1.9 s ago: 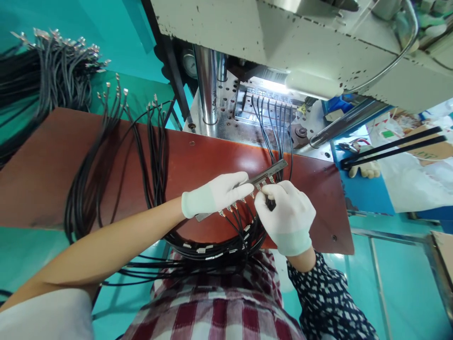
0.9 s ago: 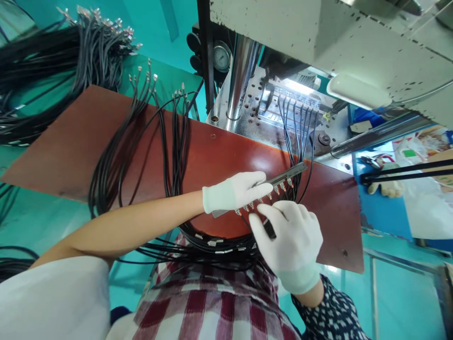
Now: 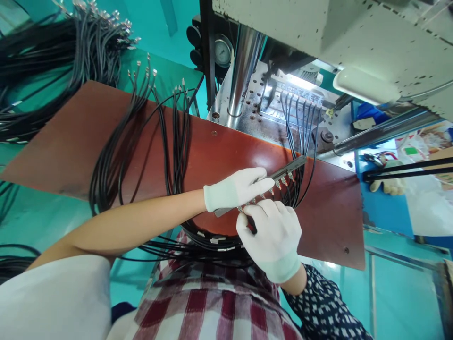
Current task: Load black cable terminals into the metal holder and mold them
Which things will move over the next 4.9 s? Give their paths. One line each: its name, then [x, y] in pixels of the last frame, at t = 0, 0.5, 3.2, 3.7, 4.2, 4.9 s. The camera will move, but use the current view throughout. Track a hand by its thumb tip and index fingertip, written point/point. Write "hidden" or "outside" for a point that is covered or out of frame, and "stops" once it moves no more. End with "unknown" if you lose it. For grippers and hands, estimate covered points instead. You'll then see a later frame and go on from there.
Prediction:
slotted metal holder bar: [263, 185] [263, 185] [286, 176] stops
slotted metal holder bar: [301, 94] [301, 94] hidden hidden [288, 140] [286, 140]
black cables with bare terminals: [242, 246] [249, 242] [293, 214] stops
black cable bundle with molded ends: [299, 147] [299, 147] [298, 160] [335, 176] [188, 246] [213, 167]
left hand: [276, 181]/[258, 189] [277, 182]/[261, 190] [313, 130]/[308, 141] [351, 153]/[328, 167] [213, 190]/[222, 201] [213, 153]/[212, 147]
right hand: [248, 210]/[248, 217] [260, 205]/[260, 208] unknown

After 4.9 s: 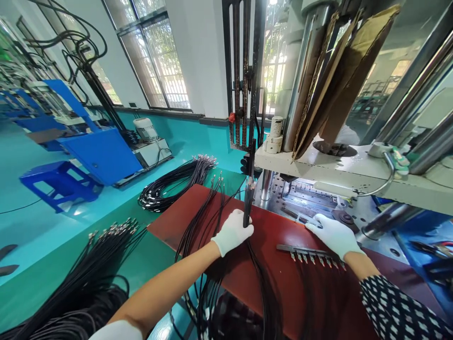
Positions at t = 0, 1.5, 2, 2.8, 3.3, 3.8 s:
slotted metal holder bar: [306, 219] hidden [293, 217] [311, 227] [309, 230] [306, 228]
black cable bundle with molded ends: [248, 236] hidden [182, 176] hidden hidden hidden
pale plastic molding scrap: hidden hidden hidden [328, 207] [436, 268] hidden

